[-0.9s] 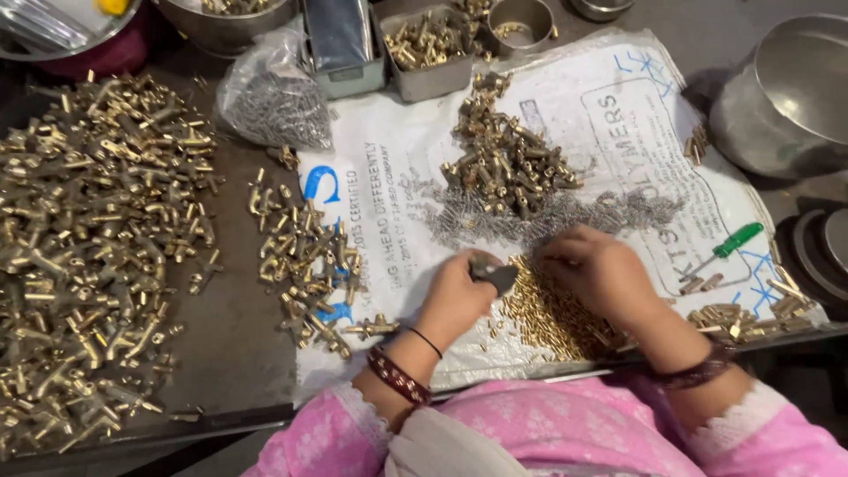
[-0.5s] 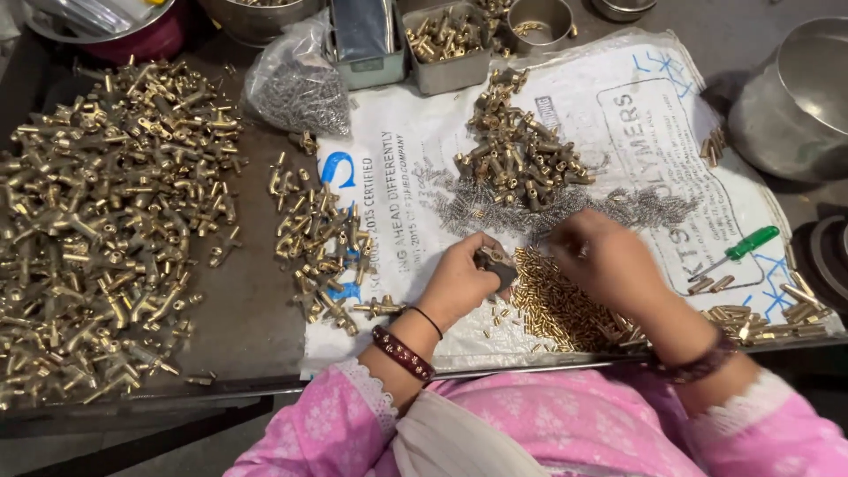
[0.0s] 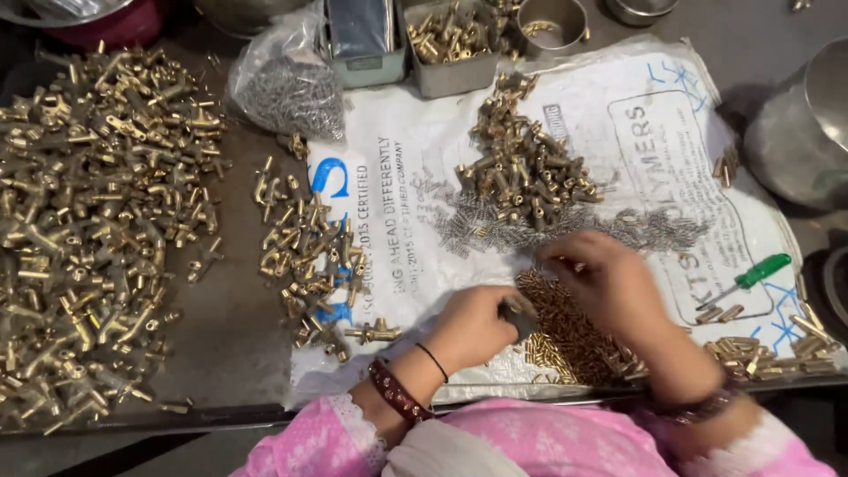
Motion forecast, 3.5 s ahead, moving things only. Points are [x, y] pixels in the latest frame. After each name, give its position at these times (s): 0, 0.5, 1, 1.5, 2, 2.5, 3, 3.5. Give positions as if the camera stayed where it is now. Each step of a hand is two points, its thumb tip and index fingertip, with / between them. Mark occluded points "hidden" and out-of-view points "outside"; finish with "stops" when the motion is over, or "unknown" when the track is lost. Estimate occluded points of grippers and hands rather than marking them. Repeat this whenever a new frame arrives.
brass valve fitting: [507, 311] [509, 299] [514, 298] [501, 293] [518, 306] [478, 292] [488, 297] [493, 308]
left hand: [513, 324]/[531, 305] [519, 321]/[519, 293] [515, 324]/[527, 294] [509, 310]/[526, 289] [519, 329]/[533, 298] [488, 262]/[504, 287] [482, 260]/[508, 290] [490, 274]/[508, 290]
right hand: [554, 263]/[549, 246] [541, 271]/[545, 255] [582, 309]/[561, 280] [647, 299]/[650, 283] [551, 294]/[537, 285] [561, 286]/[556, 275] [524, 321]/[521, 306] [518, 301]/[519, 287]

